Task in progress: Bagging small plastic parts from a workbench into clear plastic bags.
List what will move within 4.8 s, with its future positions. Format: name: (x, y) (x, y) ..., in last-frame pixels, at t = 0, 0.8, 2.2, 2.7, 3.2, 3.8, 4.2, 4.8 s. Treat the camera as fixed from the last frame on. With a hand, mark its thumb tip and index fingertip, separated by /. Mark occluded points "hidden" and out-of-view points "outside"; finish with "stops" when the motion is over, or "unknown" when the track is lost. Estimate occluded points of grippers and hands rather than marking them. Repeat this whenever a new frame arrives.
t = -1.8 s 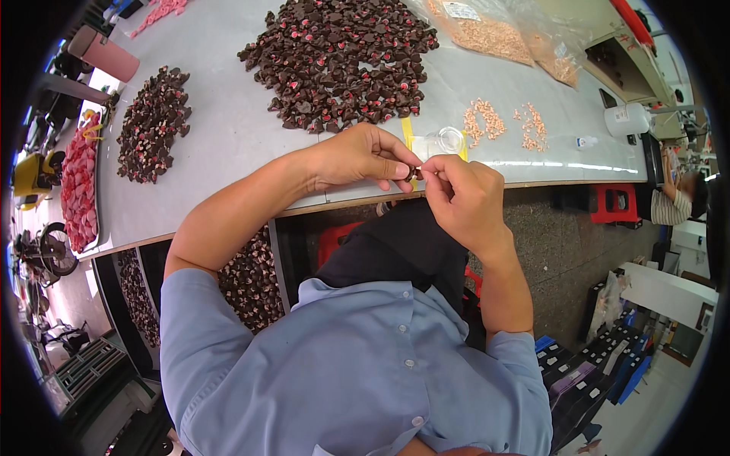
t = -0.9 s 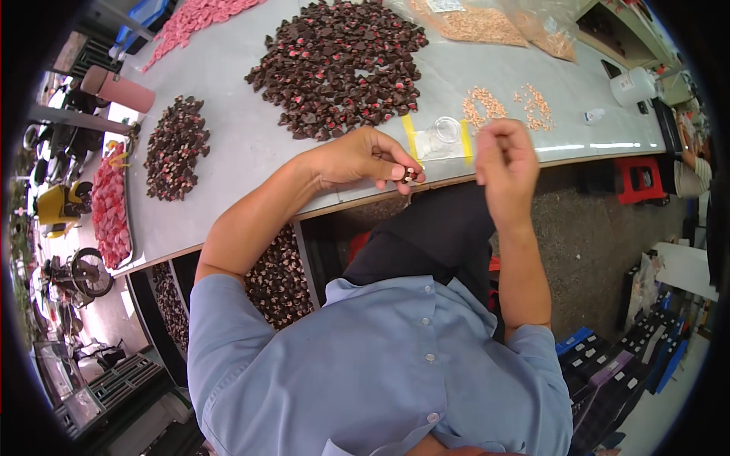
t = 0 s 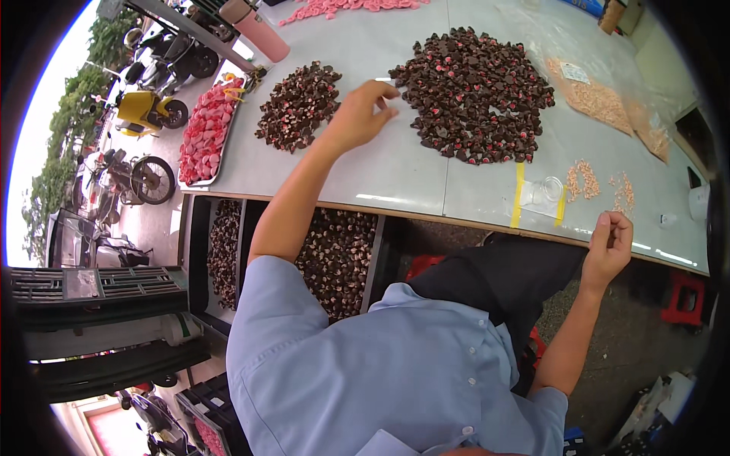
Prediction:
small dark brown plastic piece: hidden (397, 115) (504, 214) (503, 216) (497, 224) (496, 225) (499, 224) (506, 209)
tiny beige plastic part: hidden (585, 212) (510, 214) (508, 213) (502, 220) (503, 221) (505, 220) hidden
left hand: (389, 111)/(389, 94) (401, 123)/(401, 113) (502, 215)/(502, 215) (503, 216)/(501, 217) (498, 220)/(496, 221) (501, 220)/(497, 221) (502, 218)/(499, 219) (504, 213)/(510, 212)
right hand: (605, 215)/(606, 215) (584, 212)/(586, 206) (515, 218)/(522, 214) (521, 217)/(524, 205) (507, 226)/(512, 222) (509, 226)/(512, 221) (513, 223)/(514, 218) (574, 194)/(575, 195)

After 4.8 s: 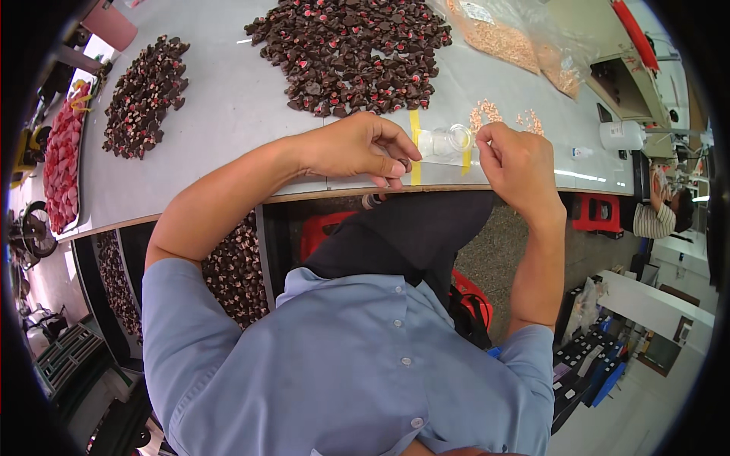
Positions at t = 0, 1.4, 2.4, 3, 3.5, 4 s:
small dark brown plastic piece: (405, 165) (406, 161) (396, 165) (398, 180) (402, 183) (399, 186)
tiny beige plastic part: hidden hidden hidden (457, 176) (407, 176) (405, 179)
left hand: (404, 171)/(410, 167) (405, 161)/(413, 156) (397, 165)/(402, 157) (403, 173)/(404, 172) (405, 178)/(400, 179) (402, 180)/(396, 182)
right hand: (487, 141)/(489, 141) (420, 166)/(424, 166) (522, 151)/(526, 152) (464, 168)/(468, 169) (416, 179)/(420, 175) (412, 184)/(415, 181)

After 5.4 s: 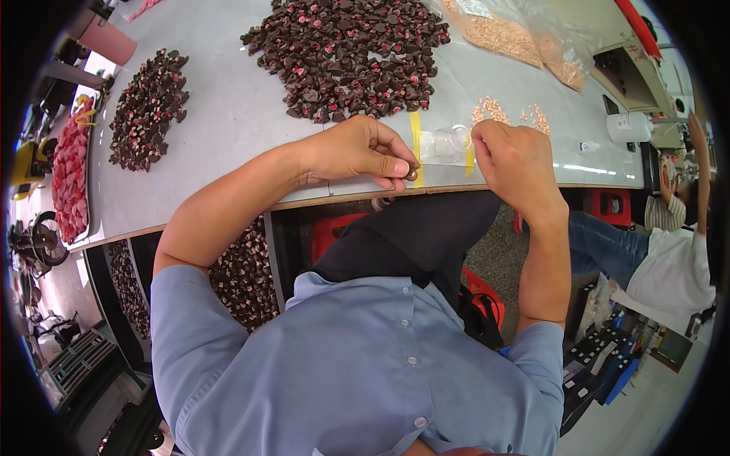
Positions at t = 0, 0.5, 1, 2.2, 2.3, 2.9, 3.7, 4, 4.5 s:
small dark brown plastic piece: (411, 173) (413, 169) (410, 171) (218, 63) hidden hidden hidden hidden hidden
small dark brown plastic piece: hidden hidden hidden hidden hidden (330, 110) (360, 106) (373, 145) (380, 182)
left hand: (410, 168)/(412, 166) (408, 165)/(415, 162) (405, 169)/(411, 167) (240, 68)/(232, 44) (161, 78)/(148, 60) (332, 125)/(336, 101) (348, 118)/(350, 113) (370, 147)/(376, 136) (379, 178)/(380, 177)
right hand: (483, 139)/(486, 137) (435, 165)/(438, 165) (425, 165)/(431, 166) (550, 159)/(545, 162) (549, 160)/(543, 163) (537, 168)/(536, 175) (484, 144)/(488, 141) (491, 146)/(498, 148) (402, 188)/(408, 183)

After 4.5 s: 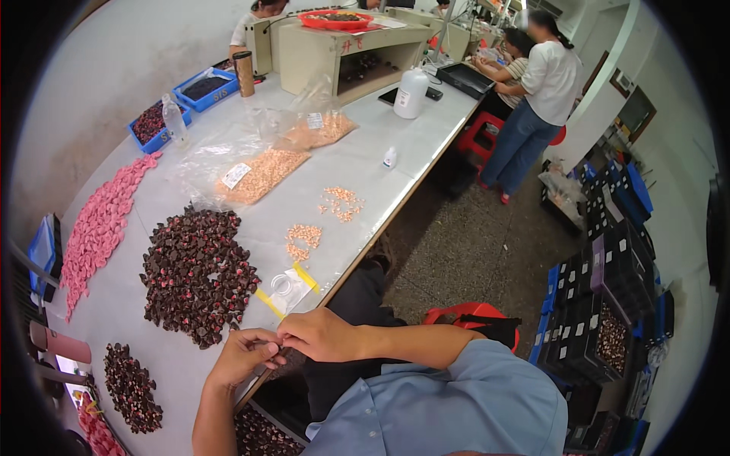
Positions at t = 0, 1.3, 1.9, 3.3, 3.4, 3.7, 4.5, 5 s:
small dark brown plastic piece: (281, 347) (289, 346) (290, 331) (282, 322) (282, 322) (277, 325) (279, 329) (282, 327)
tiny beige plastic part: hidden (290, 339) hidden (280, 322) (279, 324) hidden hidden hidden
left hand: (276, 346)/(279, 343) (286, 344)/(289, 344) (290, 341)/(298, 331) (276, 326)/(282, 316) (275, 325)/(282, 316) (275, 326)/(281, 316) (275, 332)/(279, 323) (277, 328)/(282, 319)
right hand: (287, 342)/(287, 337) (296, 337)/(294, 334) (309, 276)/(304, 277) (285, 317)/(284, 316) (284, 319)/(282, 318) (283, 324)/(282, 324) (353, 215)/(355, 210) (332, 241)/(332, 237)

